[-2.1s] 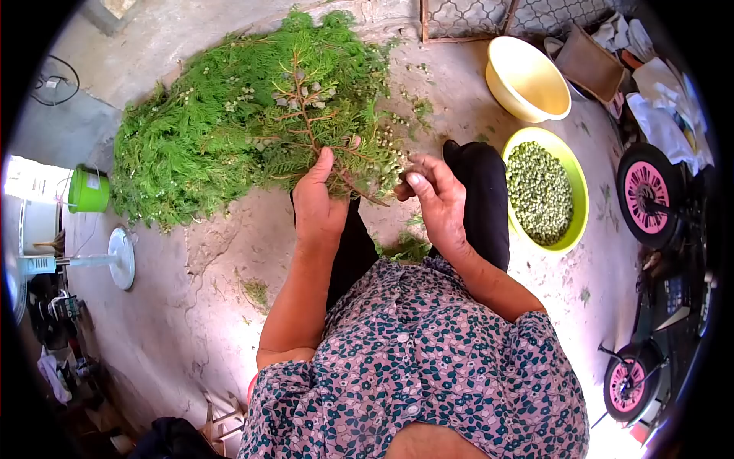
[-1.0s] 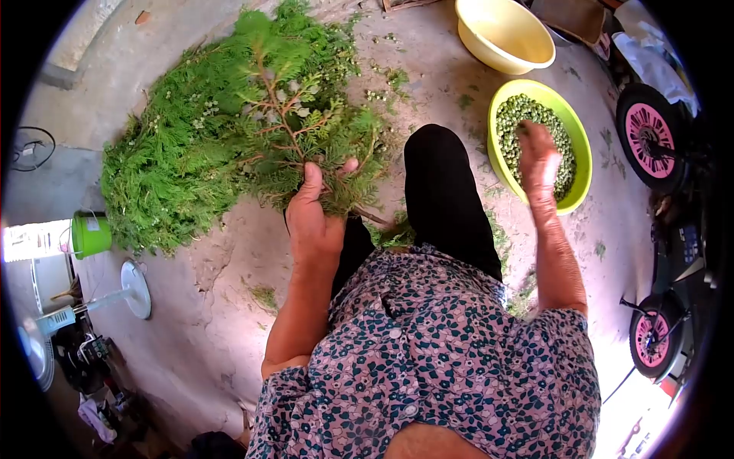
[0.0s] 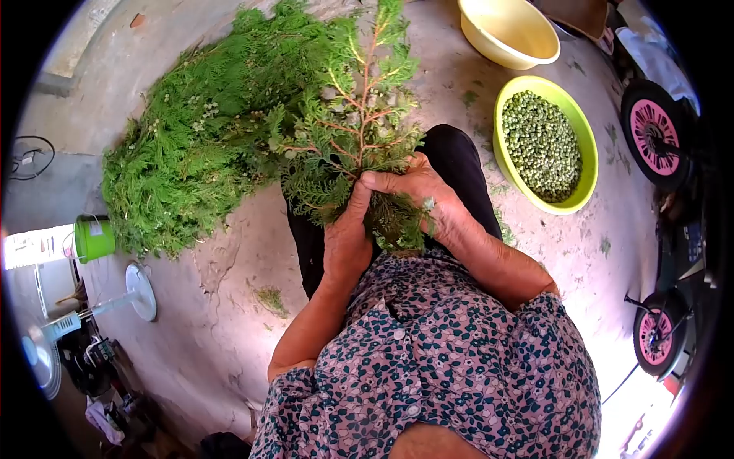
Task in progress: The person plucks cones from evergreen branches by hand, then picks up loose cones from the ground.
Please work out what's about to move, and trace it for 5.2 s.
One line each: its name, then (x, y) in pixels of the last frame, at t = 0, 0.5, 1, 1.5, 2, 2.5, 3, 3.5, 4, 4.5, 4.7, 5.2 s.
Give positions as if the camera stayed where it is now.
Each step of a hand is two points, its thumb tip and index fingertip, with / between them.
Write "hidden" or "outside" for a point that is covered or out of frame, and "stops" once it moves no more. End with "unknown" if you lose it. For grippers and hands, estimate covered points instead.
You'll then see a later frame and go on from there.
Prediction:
evergreen branch with cones: (360, 143) (369, 145) (352, 149) (332, 149) (337, 157) (342, 159) (338, 156) (341, 156) (367, 162) (345, 163) (344, 163) (344, 157)
left hand: (376, 205)/(369, 178) (348, 175)/(343, 166) (362, 165)/(356, 157) (345, 165)/(341, 165) (346, 168)/(347, 168) (347, 169)/(348, 167) (340, 164)/(340, 163) (345, 168)/(342, 167) (371, 174)/(371, 174) (336, 169)/(348, 184) (333, 169)/(344, 183) (347, 193)/(340, 183)
right hand: (367, 173)/(363, 168) (370, 175)/(376, 181) (369, 185)/(372, 182) (377, 187)/(375, 187) (393, 162)/(392, 145) (381, 177)/(380, 162) (390, 149)/(382, 149) (395, 164)/(379, 141) (411, 160)/(408, 146) (572, 121)/(574, 100) (576, 128)/(580, 115) (396, 177)/(393, 155)

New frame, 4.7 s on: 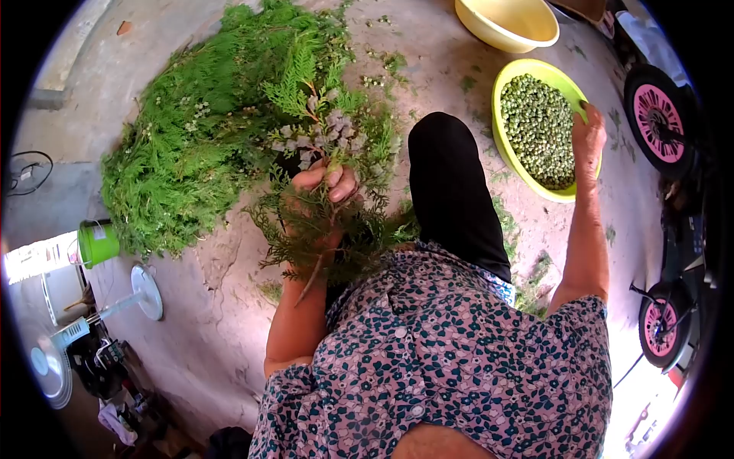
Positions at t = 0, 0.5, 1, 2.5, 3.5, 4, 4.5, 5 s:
evergreen branch with cones: (327, 161) (326, 155) (331, 162) (347, 161) (345, 156) (350, 159) (346, 164) (350, 166)
left hand: (316, 168)/(328, 182) (331, 192)/(324, 182) (372, 180)/(364, 172) (370, 176)/(371, 186) (327, 174)/(342, 165) (360, 177)/(363, 167) (379, 181)/(380, 182) (373, 185)/(372, 192)
right hand: (578, 114)/(581, 100) (382, 174)/(376, 151) (376, 157)/(375, 143) (383, 138)/(376, 138) (590, 122)/(591, 112) (404, 156)/(409, 134) (401, 142)/(399, 127) (454, 93)/(448, 88)

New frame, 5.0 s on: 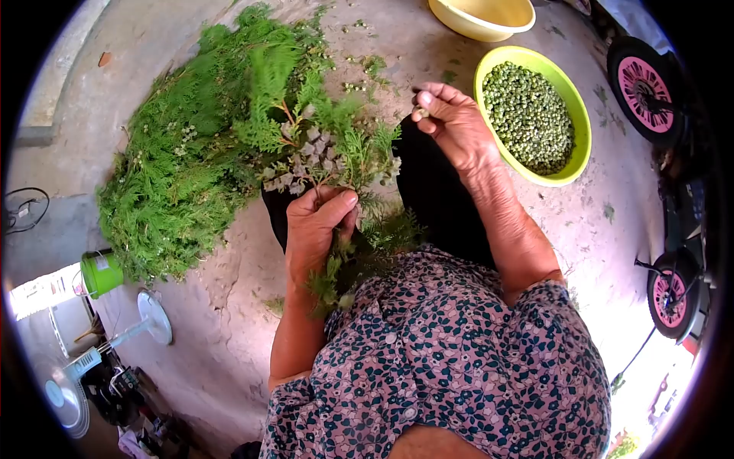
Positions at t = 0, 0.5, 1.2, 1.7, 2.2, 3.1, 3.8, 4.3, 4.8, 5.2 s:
evergreen branch with cones: (327, 178) (328, 173) (322, 170) (328, 170) (308, 172) (296, 182) (276, 176) (291, 174) (305, 173) (307, 171)
small handful of green cones: (420, 114) (386, 159) (391, 154) (394, 145) (518, 96) hidden hidden hidden hidden hidden
left hand: (351, 194)/(352, 201) (345, 184)/(348, 191) (331, 183)/(333, 184) (338, 186)/(338, 188) (309, 172)/(311, 177) (267, 156)/(294, 155) (274, 167)/(282, 164) (314, 173)/(313, 162) (307, 180)/(317, 178) (313, 174)/(317, 164)
right hand: (423, 91)/(417, 88) (368, 178)/(362, 148) (403, 140)/(386, 134) (378, 153)/(377, 135) (519, 90)/(514, 88) (517, 94)/(511, 89) (401, 199)/(390, 190) (350, 184)/(330, 167) (352, 178)/(345, 167) (359, 148)/(353, 141)

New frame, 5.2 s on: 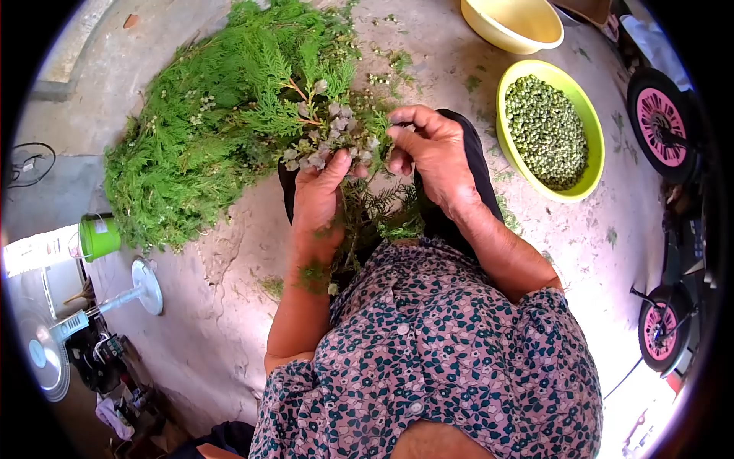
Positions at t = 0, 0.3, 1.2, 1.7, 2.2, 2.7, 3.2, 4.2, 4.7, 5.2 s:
evergreen branch with cones: (338, 147) (338, 148) (335, 152) (338, 155) (342, 153) (347, 155) (356, 160) (359, 166) (342, 158) (335, 154)
handful of grey-green cones: hidden hidden hidden hidden (401, 133) hidden hidden (419, 143) (427, 126) (420, 133)
left hand: (344, 150)/(348, 142) (347, 148)/(353, 146) (359, 155)/(360, 149) (363, 162)/(365, 154) (364, 159)/(361, 152) (369, 170)/(365, 159) (374, 172)/(372, 161) (370, 178)/(369, 167) (359, 178)/(359, 171) (372, 161)/(363, 142)
right hand: (393, 132)/(388, 124) (400, 152)/(389, 137) (377, 158)/(371, 138) (377, 162)/(372, 142) (413, 123)/(398, 123) (399, 133)/(392, 130) (383, 151)/(377, 143) (415, 120)/(414, 115) (431, 116)/(417, 106) (384, 149)/(381, 143)

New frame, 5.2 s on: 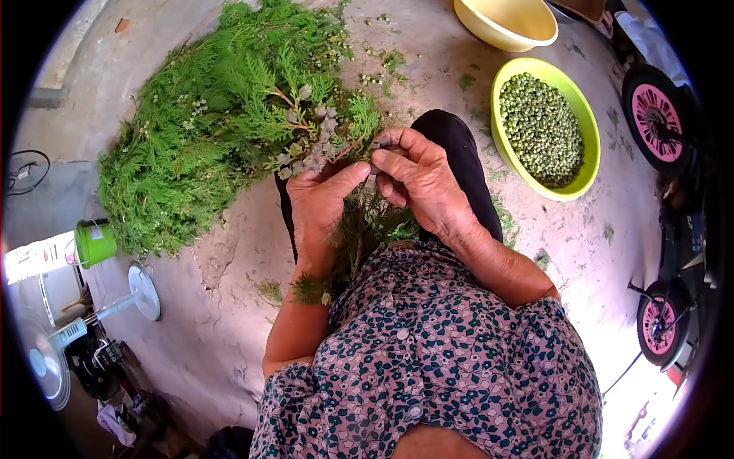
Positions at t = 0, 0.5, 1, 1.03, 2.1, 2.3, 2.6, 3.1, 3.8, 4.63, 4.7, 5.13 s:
evergreen branch with cones: (328, 158) (338, 160) (349, 160) (352, 160) (352, 171) (351, 171) (351, 168) (351, 174) (347, 171) (339, 169) stops
handful of grey-green cones: (414, 135) (406, 143) hidden hidden hidden hidden (393, 143) (429, 113) (418, 139) (403, 175) (404, 173) (526, 127)
left hand: (366, 165)/(357, 145) (357, 171)/(359, 164) (361, 176)/(364, 169) (361, 176)/(364, 170) (360, 188)/(363, 172) (359, 186)/(363, 174) (359, 185)/(363, 179) (354, 189)/(356, 186) (357, 183)/(356, 172) (340, 174)/(348, 182) (340, 171)/(346, 179) (339, 174)/(341, 178)
right hand: (378, 152)/(375, 147) (410, 120)/(397, 125) (372, 140)/(374, 131) (374, 139)/(375, 133) (385, 129)/(373, 136) (375, 141)/(369, 136) (368, 156)/(367, 137) (425, 110)/(419, 102) (369, 158)/(365, 150) (383, 149)/(373, 142) (387, 145)/(376, 138) (534, 111)/(525, 110)

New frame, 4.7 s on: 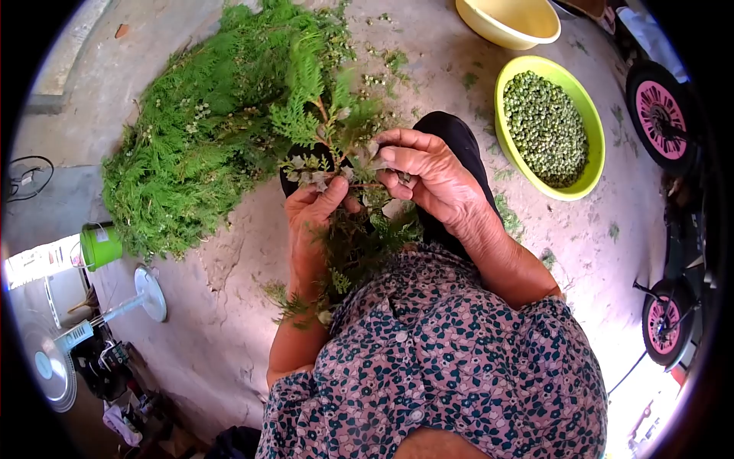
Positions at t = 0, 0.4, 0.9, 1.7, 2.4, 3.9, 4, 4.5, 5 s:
evergreen branch with cones: (336, 172) (338, 174) (349, 169) (348, 175) (361, 200) (364, 198) (364, 198) (369, 201) (372, 210)
handful of grey-green cones: (404, 178) (529, 127) hidden hidden hidden hidden hidden hidden hidden
left hand: (340, 177)/(346, 185) (339, 180)/(341, 184) (361, 179)/(362, 183) (358, 187)/(365, 179) (370, 190)/(377, 194) (371, 186)/(370, 186) (370, 184)/(370, 184) (371, 185)/(365, 188) (366, 180)/(362, 183)
right hand: (385, 150)/(375, 143) (536, 111)/(528, 110) (588, 119)/(582, 115) (391, 150)/(387, 155) (368, 171)/(366, 165) (372, 177)/(370, 166) (372, 173)/(369, 162) (389, 142)/(378, 140) (359, 171)/(357, 162)

